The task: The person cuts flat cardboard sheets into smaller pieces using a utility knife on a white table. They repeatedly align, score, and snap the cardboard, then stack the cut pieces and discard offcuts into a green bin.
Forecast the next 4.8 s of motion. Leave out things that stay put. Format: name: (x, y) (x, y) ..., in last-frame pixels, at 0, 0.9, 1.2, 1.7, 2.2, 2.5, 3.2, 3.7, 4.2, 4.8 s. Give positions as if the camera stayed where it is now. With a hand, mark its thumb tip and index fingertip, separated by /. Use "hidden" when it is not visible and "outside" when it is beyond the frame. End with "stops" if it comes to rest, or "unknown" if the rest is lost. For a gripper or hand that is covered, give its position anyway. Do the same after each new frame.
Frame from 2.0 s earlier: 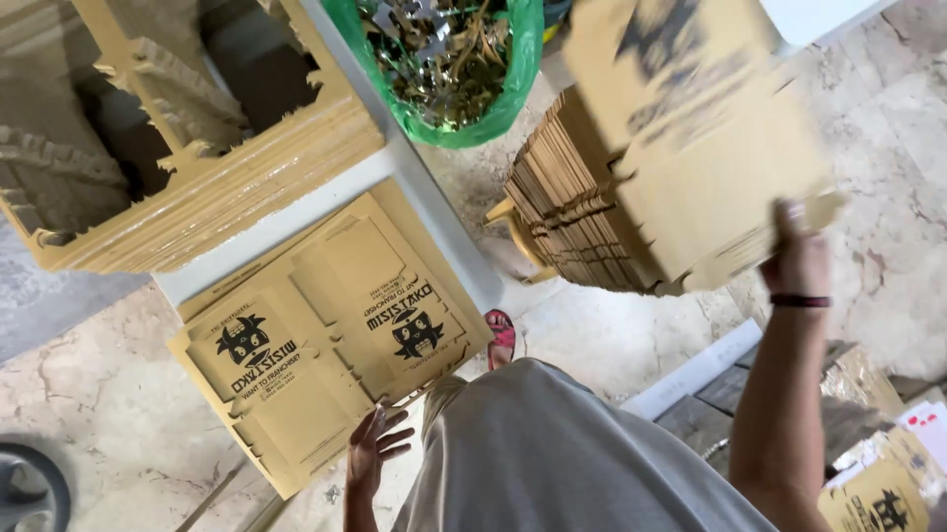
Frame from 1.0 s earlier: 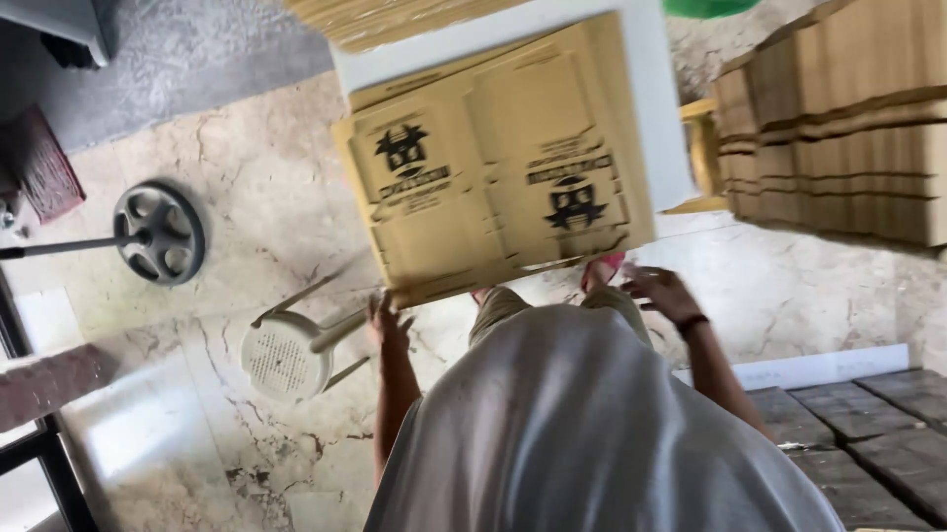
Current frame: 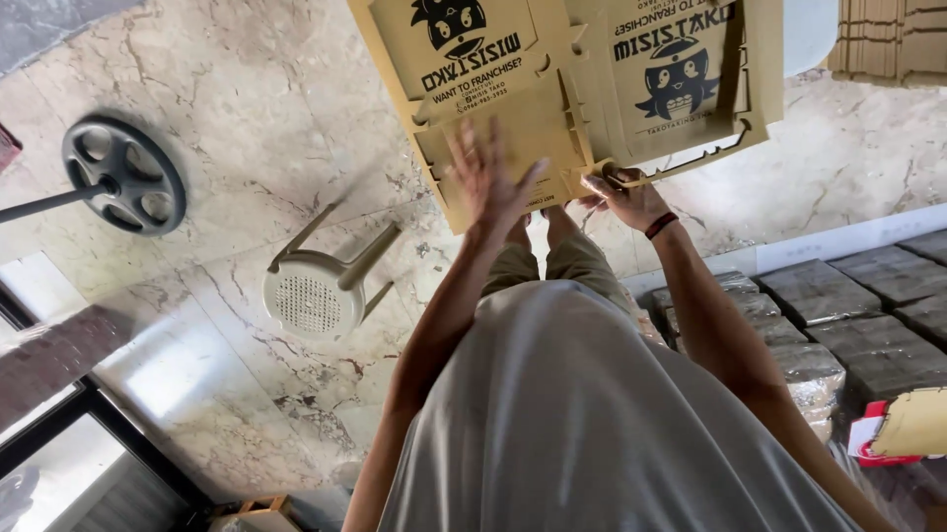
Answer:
die-cut cardboard border frame: (570, 66) (571, 55) (568, 61) (564, 64) (577, 62) (575, 62) (580, 61) (573, 59) (586, 53) (572, 68)
left hand: (546, 154)/(488, 110) (582, 154)/(598, 152) (569, 150)/(604, 160) (567, 153)/(591, 161) (569, 172)/(560, 99) (575, 179)/(556, 97) (559, 182)/(556, 98) (540, 176)/(555, 109) (555, 160)/(577, 130) (521, 180)/(566, 173)
right hand: (580, 183)/(598, 181) (586, 181)/(597, 182) (583, 173)/(594, 178) (583, 169)/(578, 178) (600, 170)/(586, 179) (585, 176)/(590, 180) (573, 174)/(576, 182) (569, 175)/(567, 186) (545, 189)/(547, 210) (545, 189)/(536, 209)

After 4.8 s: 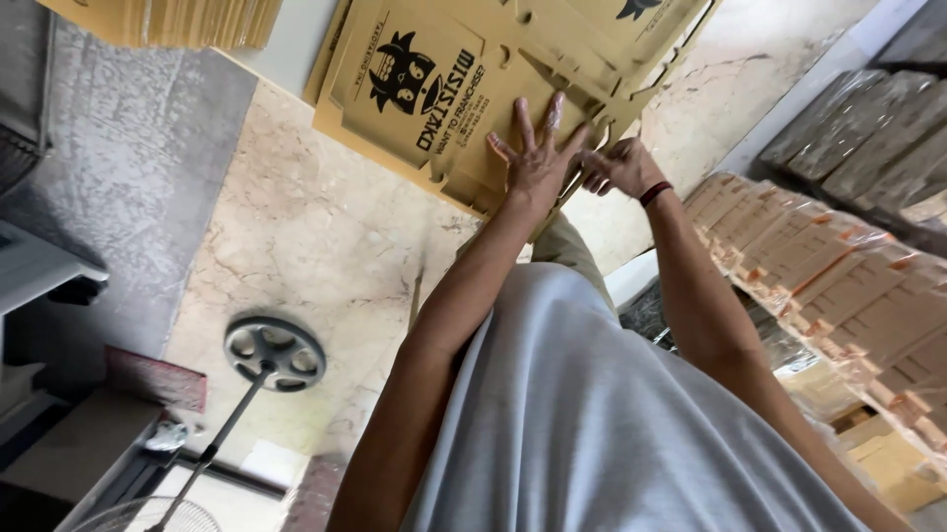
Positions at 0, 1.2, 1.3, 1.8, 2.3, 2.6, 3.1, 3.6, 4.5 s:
die-cut cardboard border frame: (530, 33) (529, 63) (531, 56) (536, 48) (531, 36) (523, 32) (532, 27) (532, 20) outside
left hand: (553, 158)/(590, 122) (530, 193)/(575, 142) (532, 199)/(576, 140) (521, 188)/(575, 149) (528, 200)/(576, 155) (530, 204)/(574, 154) (521, 195)/(567, 152) (601, 212)/(582, 150) (707, 14)/outside
right hand: (580, 152)/(585, 175) (531, 228)/(525, 244) (537, 221)/(525, 238) (541, 206)/(530, 222) (537, 202)/(527, 229) (534, 203)/(524, 212) (536, 208)/(527, 229) (590, 234)/(597, 222) (796, 121)/(797, 106)

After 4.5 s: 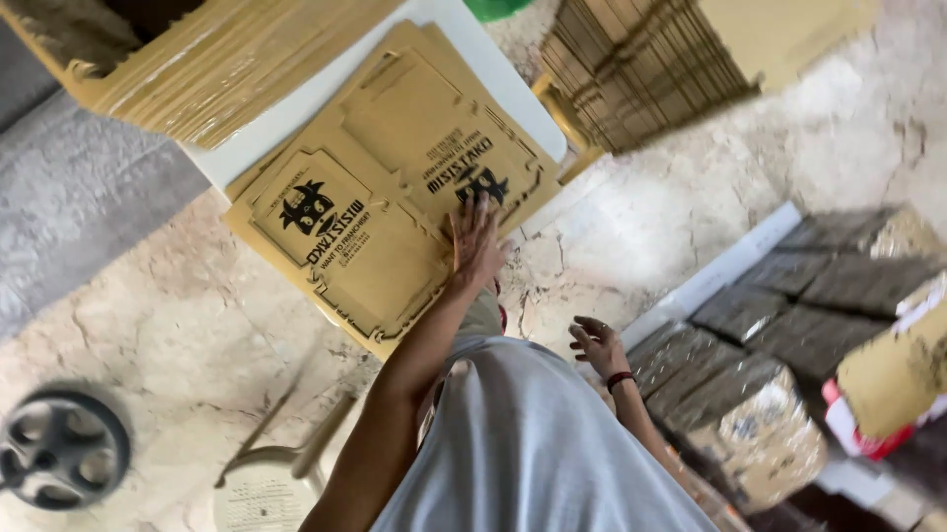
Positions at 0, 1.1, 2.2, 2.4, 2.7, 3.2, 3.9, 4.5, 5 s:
die-cut cardboard border frame: (402, 195) (388, 195) (392, 201) (385, 197) (383, 198) (381, 197) (384, 200) (371, 199) (379, 196)
left hand: (511, 241)/(498, 212) (330, 296)/(301, 254) (319, 312)/(318, 276) (313, 304)/(314, 271) (307, 316)/(311, 274) (315, 299)/(313, 272) (309, 309)/(311, 272) stops
right hand: (568, 326)/(576, 318) (498, 130)/(479, 89) (490, 113)/(469, 105) (485, 111)/(456, 103) (490, 115)/(458, 104) (480, 114)/(453, 92) (473, 264)/(440, 253) (451, 248)/(423, 233) (461, 240)/(436, 234)

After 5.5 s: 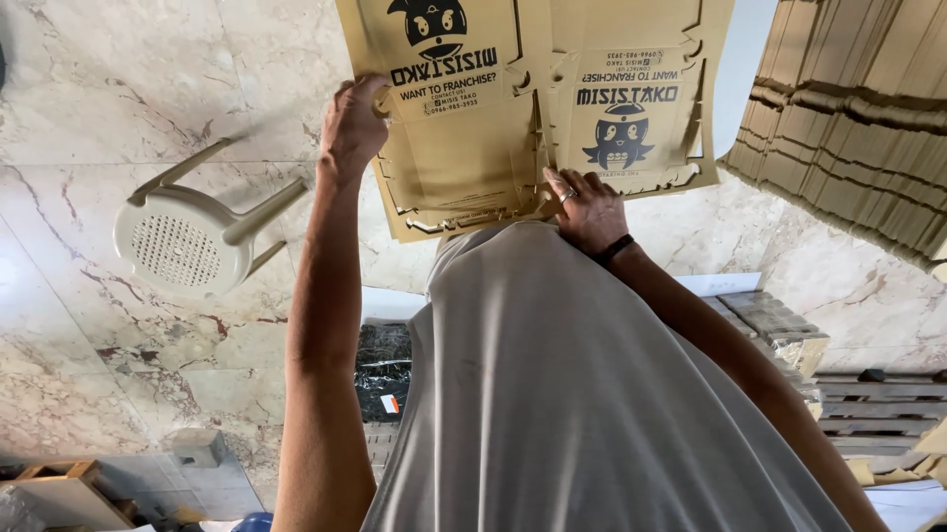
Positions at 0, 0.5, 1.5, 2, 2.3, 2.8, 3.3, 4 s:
die-cut cardboard border frame: (539, 77) (540, 81) (551, 62) (545, 78) (548, 70) (547, 77) stops
left hand: (369, 123)/(393, 83) (364, 121)/(391, 80) (365, 117)/(387, 72) (379, 115)/(398, 77) (378, 113)/(396, 74) (388, 109)/(402, 65) (377, 106)/(401, 66) (367, 111)/(394, 67)
right hand: (563, 207)/(549, 167) (559, 209)/(539, 187) (606, 169)/(580, 135) (566, 214)/(566, 186) (560, 212)/(560, 182) (583, 203)/(584, 182) (639, 197)/(619, 183) (636, 206)/(632, 193)

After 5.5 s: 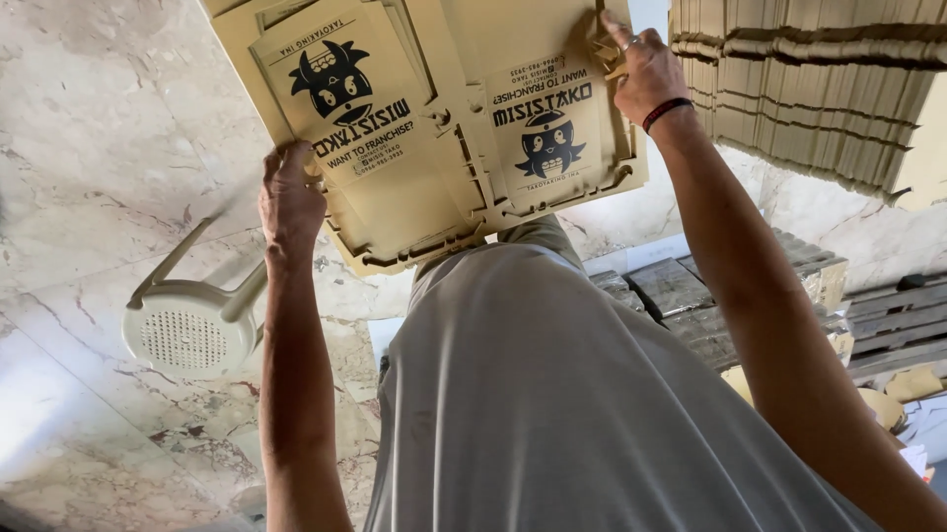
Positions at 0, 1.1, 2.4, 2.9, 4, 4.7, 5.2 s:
die-cut cardboard border frame: (456, 112) (468, 110) (497, 97) (473, 103) outside outside outside
left hand: (307, 188)/(320, 150) (274, 174)/(294, 131) (270, 176)/(270, 121) (306, 157)/(326, 135) unknown
right hand: (643, 87)/(611, 14) (659, 71)/(653, 41) unknown

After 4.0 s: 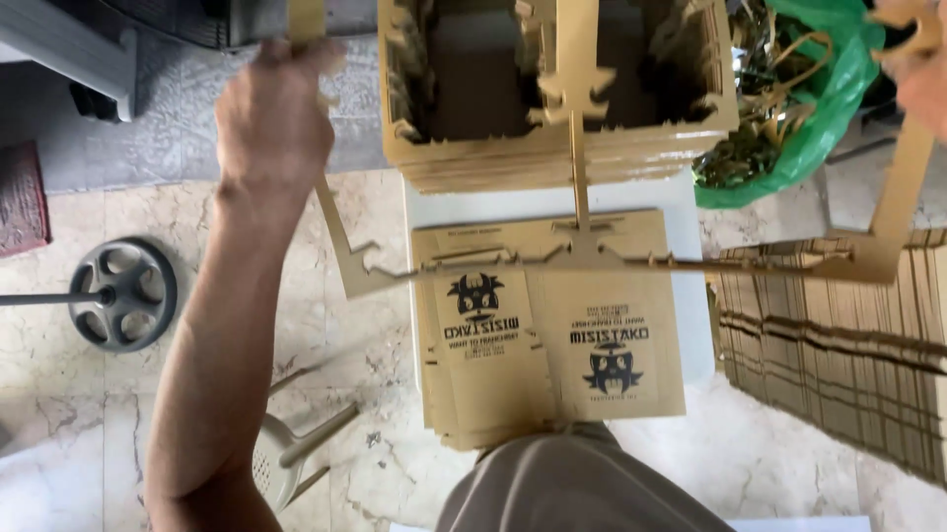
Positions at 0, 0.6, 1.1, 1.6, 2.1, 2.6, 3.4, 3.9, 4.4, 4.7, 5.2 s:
die-cut cardboard border frame: (577, 92) (550, 14) (550, 10) (573, 77) (573, 77) (573, 77) (573, 77) (573, 77) hidden hidden hidden
printed cardboard box blank: (485, 343) (485, 343) (485, 343) (485, 343) (505, 361) (812, 335) outside outside outside stops
stack of printed cardboard sheets: (550, 322) (550, 322) (550, 322) (550, 322) (550, 322) (550, 322) (550, 322) (550, 322) (550, 322) (542, 292) (531, 297)
left hand: (298, 88)/(341, 54) (402, 37)/(414, 0) (415, 36)/outside (469, 267)/(461, 239) (492, 311)/(484, 293) (750, 300)/(748, 293) outside unknown
right hand: (885, 65)/(876, 26) (704, 10)/outside (704, 12)/outside (611, 374)/(607, 368) (569, 433)/(571, 427) (816, 389)/(855, 337) outside outside (722, 411)/(715, 391) (673, 382)/(678, 378) (674, 377)/(680, 378)

